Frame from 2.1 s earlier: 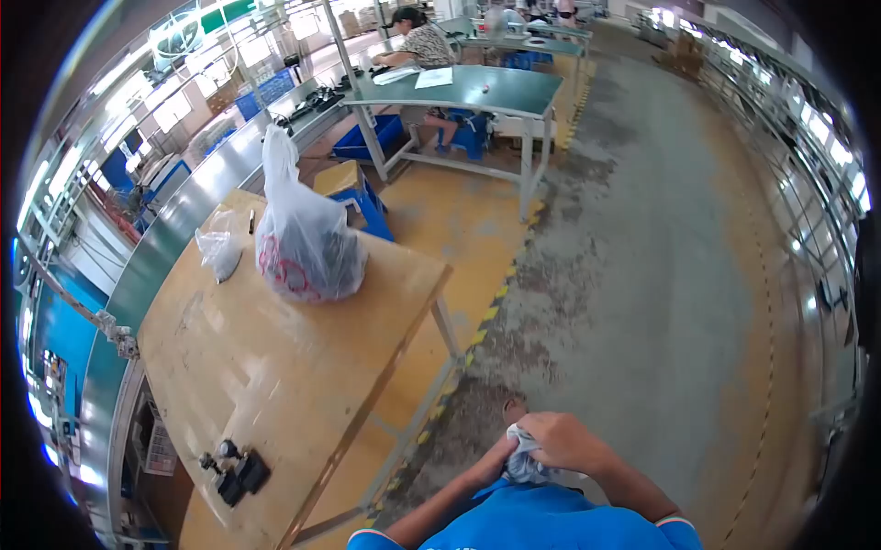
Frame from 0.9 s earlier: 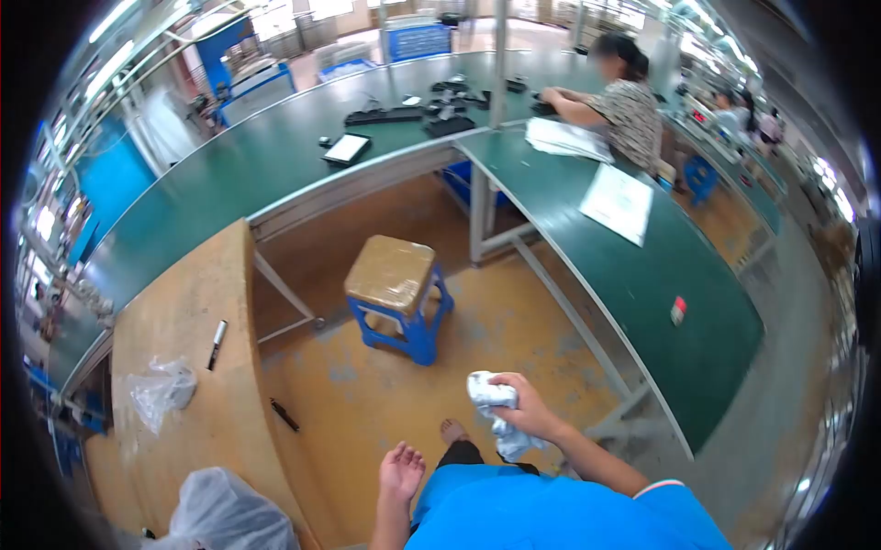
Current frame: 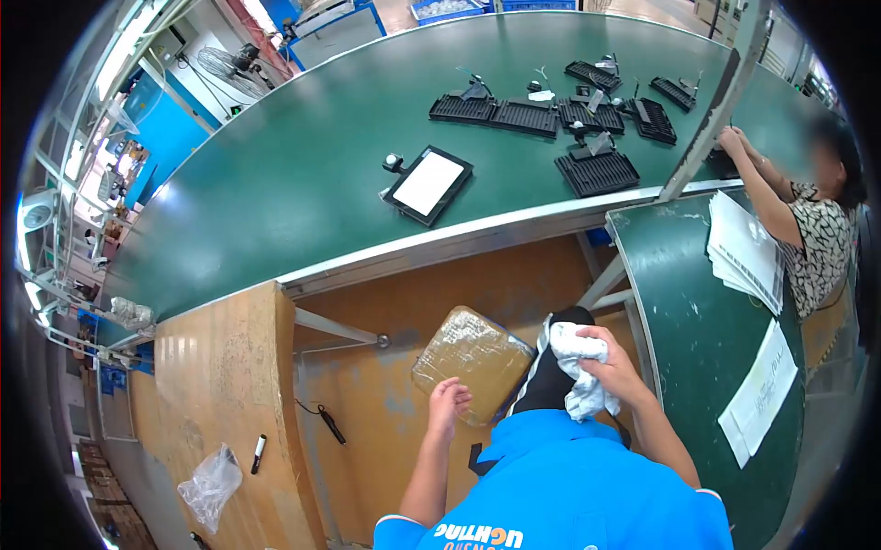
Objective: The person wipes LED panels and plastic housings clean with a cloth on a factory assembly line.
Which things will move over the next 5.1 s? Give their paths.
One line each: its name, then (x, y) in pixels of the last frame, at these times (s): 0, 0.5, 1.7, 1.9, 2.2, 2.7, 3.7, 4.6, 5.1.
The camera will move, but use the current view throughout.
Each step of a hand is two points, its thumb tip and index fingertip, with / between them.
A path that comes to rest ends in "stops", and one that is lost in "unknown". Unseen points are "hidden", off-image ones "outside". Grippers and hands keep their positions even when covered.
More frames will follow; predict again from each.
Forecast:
white cloth: (580, 367) (528, 197) (446, 146) (427, 169) (437, 153) (464, 135) (484, 180) (453, 156) (474, 145)
black LED floodlight with sensor: (428, 184) (428, 184) (451, 173) (454, 177) (456, 188) (459, 186) (457, 181) (454, 185) (371, 195)
left hand: (454, 382)/(457, 377) (395, 232)/(391, 231) (419, 179)/(419, 158) (418, 186)/(419, 178) (421, 191)/(418, 189) (425, 191)/(423, 189) (426, 190)/(423, 188) (424, 193)/(419, 191) (340, 203)/(338, 200)
right hand: (583, 365)/(579, 336) (530, 187)/(525, 164) (448, 151)/(448, 131) (429, 186)/(424, 163) (437, 159)/(428, 151) (462, 139)/(456, 135) (478, 187)/(476, 177) (443, 160)/(441, 158) (472, 142)/(476, 133)

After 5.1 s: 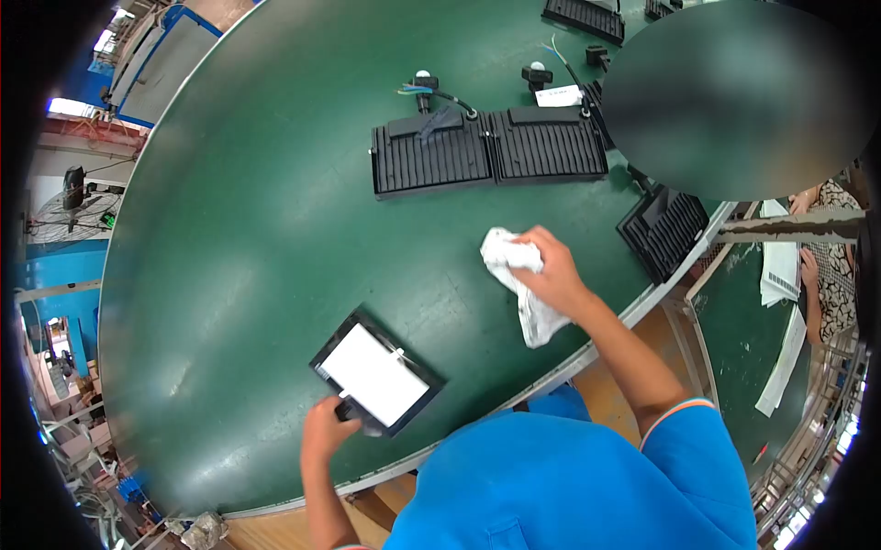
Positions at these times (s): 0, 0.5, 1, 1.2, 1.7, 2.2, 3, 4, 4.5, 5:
white cloth: (522, 279) (525, 281) (537, 269) (535, 261) (500, 264) (487, 271) (483, 271) (411, 224) (424, 226) (416, 221)
black LED floodlight with sensor: (376, 374) (333, 378) stops
black LED floodlight with sensor: (431, 154) (425, 158) (410, 168) (423, 203) (441, 264) (442, 265) (438, 267) (461, 260) (464, 267) (460, 272)
left hand: (357, 421)/(344, 408) (478, 123)/(441, 107) (420, 113)/(451, 123) (347, 248)/(357, 253) (436, 365)/(432, 372) (426, 343)/(411, 310) (427, 340)/(415, 315) (437, 315)/(420, 304) (429, 312)/(415, 299) (438, 318)/(419, 303)
right hand: (514, 269)/(512, 248) (523, 278)/(527, 258) (536, 269)/(539, 247) (540, 245)/(540, 224) (495, 244)/(500, 224) (479, 258)/(482, 237) (478, 265)/(481, 242) (385, 218)/(371, 206) (416, 227)/(408, 221) (407, 225)/(389, 224)

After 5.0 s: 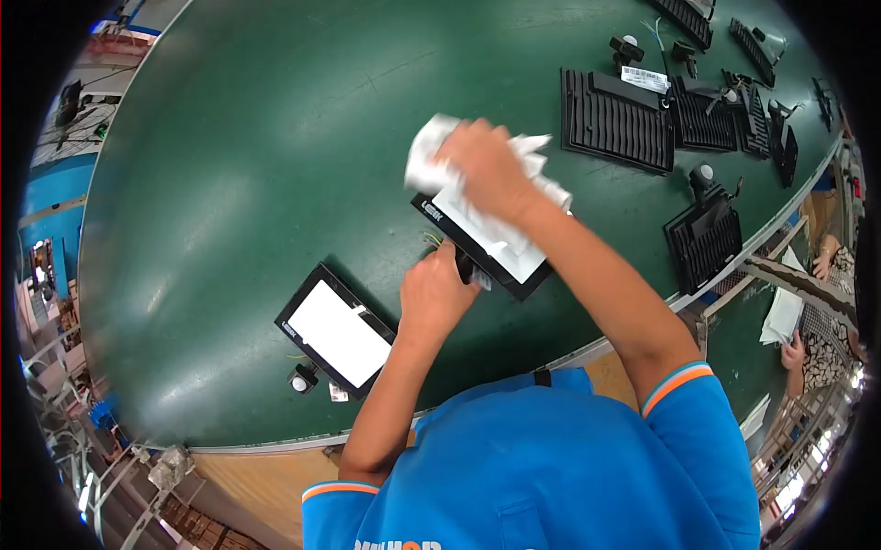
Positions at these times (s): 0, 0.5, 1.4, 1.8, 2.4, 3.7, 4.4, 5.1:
white cloth: (468, 165) (565, 182) (618, 275) (497, 291) (518, 218) (478, 228) (678, 287) (715, 270)
black LED floodlight with sensor: (493, 230) (497, 219) (505, 228) (504, 227) (487, 214) (505, 203) (414, 246) (356, 269)
left hand: (468, 280)/(450, 259) (471, 282)/(454, 266) (468, 287)/(450, 267) (466, 286)/(445, 263) (467, 281)/(448, 264) (469, 281)/(444, 233) (373, 307)/(355, 256) (309, 326)/(280, 274)
right hand: (456, 167)/(435, 162) (557, 180)/(545, 167) (628, 264)/(634, 235) (499, 293)/(486, 277) (500, 179)/(491, 166) (466, 226)/(435, 215) (689, 257)/(704, 234) (724, 246)/(724, 231)

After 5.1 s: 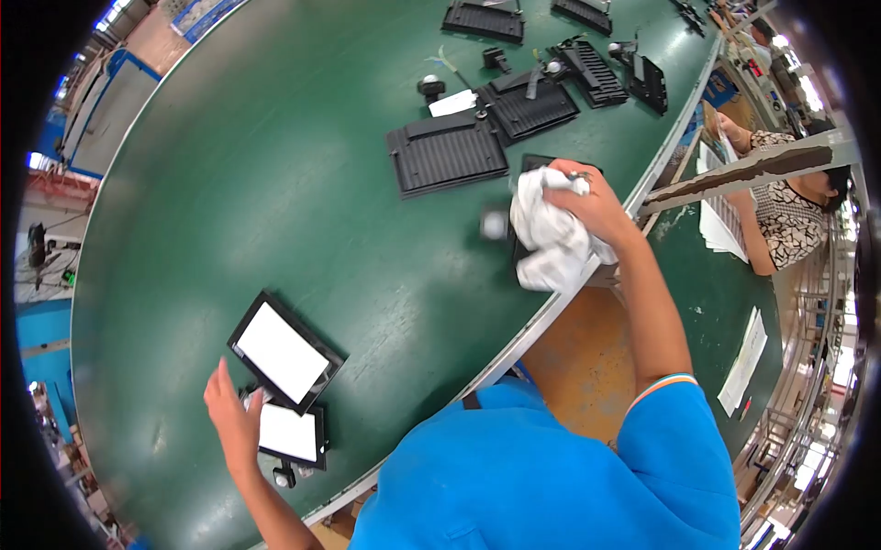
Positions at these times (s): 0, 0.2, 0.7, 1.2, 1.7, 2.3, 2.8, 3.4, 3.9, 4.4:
white cloth: (551, 227) (512, 343) (478, 387) (485, 229) (470, 265) (466, 276) (497, 321) (453, 343) (449, 339) (440, 347)
black LED floodlight with sensor: (551, 206) (467, 258) (434, 299) (430, 284) (438, 298) (451, 313) (437, 302) (424, 305) (427, 303) (432, 301)
left hand: (254, 398)/(221, 360) (318, 371)/(286, 317) (445, 350)/(445, 330) (375, 329)/(404, 315) (373, 329)/(366, 306) (426, 394)/(415, 354) (389, 351)/(381, 330) (358, 312)/(343, 330) (358, 331)/(373, 320) (374, 325)/(369, 327)
right hand: (544, 201)/(544, 188) (489, 343)/(474, 323) (459, 398)/(438, 385) (483, 208)/(485, 183) (471, 256)/(477, 223) (466, 270)/(472, 246) (495, 305)/(505, 282) (451, 346)/(446, 322) (451, 342)/(449, 317) (438, 356)/(426, 336)

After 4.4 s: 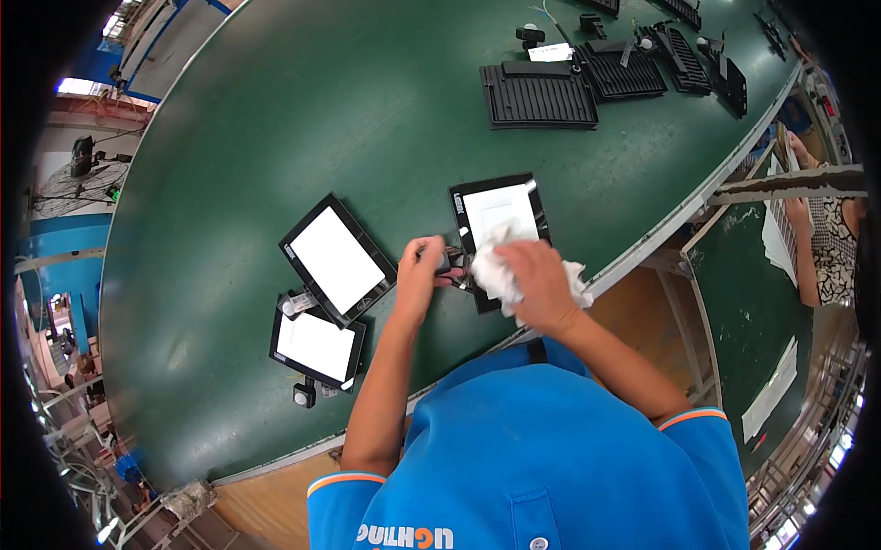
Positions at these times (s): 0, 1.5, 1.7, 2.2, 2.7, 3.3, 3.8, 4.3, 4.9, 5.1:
white cloth: (512, 272) (496, 190) (546, 196) (566, 242) (519, 262) (524, 161) (526, 173) (584, 223) (548, 194) (509, 162)
left hand: (446, 241)/(438, 244) (462, 260)/(453, 254) (460, 260)/(454, 255) (459, 253)/(453, 250) stops
right hand: (506, 283)/(501, 257) (487, 207)/(473, 184) (536, 205)/(534, 186) (551, 242)/(552, 233) (503, 257)/(496, 249) (514, 156)/(504, 133) (519, 164)/(508, 141) (583, 189)/(586, 172) (519, 184)/(522, 162) (449, 184)/(439, 173)

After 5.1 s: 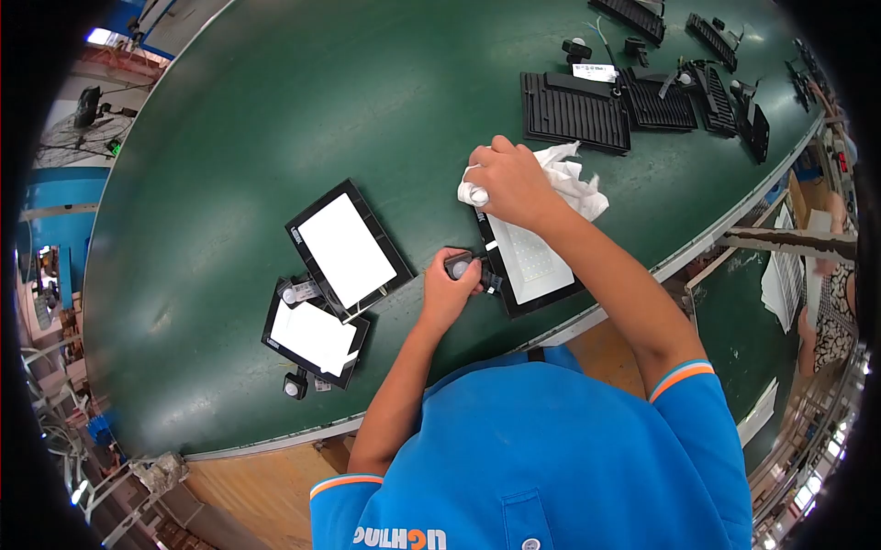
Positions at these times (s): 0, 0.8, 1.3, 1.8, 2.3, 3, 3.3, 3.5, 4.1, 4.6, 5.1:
white cloth: (544, 179) (565, 164) (586, 248) (443, 240) (479, 257) (425, 269) (420, 252) (414, 238) (448, 122) (606, 109) (592, 277)
black LED floodlight with sensor: (315, 334) (315, 334) (315, 334) (315, 334) (315, 334) (315, 334) (315, 328) (314, 311) (338, 150) stops
black LED floodlight with sensor: (348, 247) (348, 247) (348, 247) (348, 247) (348, 247) (348, 247) (348, 247) (310, 203) (365, 54) (372, 49) (372, 49)
black LED floodlight with sensor: (530, 247) (527, 247) (525, 246) (379, 248) (418, 228) (377, 231) (383, 226) (373, 208) (415, 81) stops
black LED floodlight with sensor: (575, 113) (575, 113) (575, 113) (575, 113) (575, 113) (575, 113) (575, 113) (575, 113) (575, 113) (570, 112) (550, 171)
left hand: (476, 261)/(469, 257) (476, 261)/(469, 256) (475, 265)/(465, 260) (334, 272)/(334, 275) (407, 246)/(379, 238) (256, 303)/(235, 296) (302, 349)/(291, 343) (298, 332)/(289, 328) (296, 159)/(297, 173) (354, 245)/(347, 227) (495, 263)/(481, 230)
right hand: (479, 191)/(471, 178) (514, 182)/(506, 172) (565, 211)/(562, 199) (404, 215)/(404, 205) (455, 231)/(449, 217) (396, 271)/(398, 220) (401, 296)/(360, 254) (393, 273)/(357, 236) (413, 134)/(399, 101) (596, 74)/(606, 76) (547, 254)/(548, 239)

